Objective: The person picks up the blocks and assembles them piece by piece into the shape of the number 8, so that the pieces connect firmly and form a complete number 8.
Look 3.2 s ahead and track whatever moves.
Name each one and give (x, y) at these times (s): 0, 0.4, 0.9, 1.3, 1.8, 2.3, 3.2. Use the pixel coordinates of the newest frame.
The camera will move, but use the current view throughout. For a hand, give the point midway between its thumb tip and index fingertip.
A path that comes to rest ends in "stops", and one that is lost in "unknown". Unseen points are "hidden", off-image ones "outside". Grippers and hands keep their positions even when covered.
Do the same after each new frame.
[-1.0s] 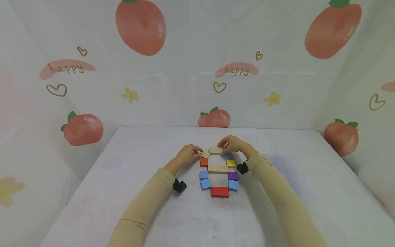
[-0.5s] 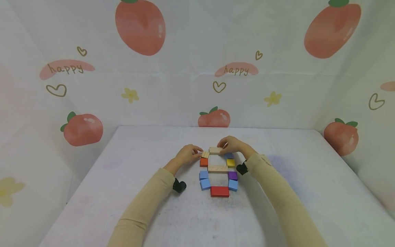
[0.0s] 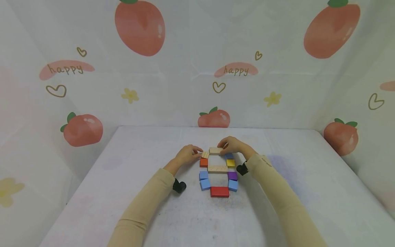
right hand: (218, 151) (218, 152) (218, 152) (218, 152) (218, 151) (227, 153) (228, 156)

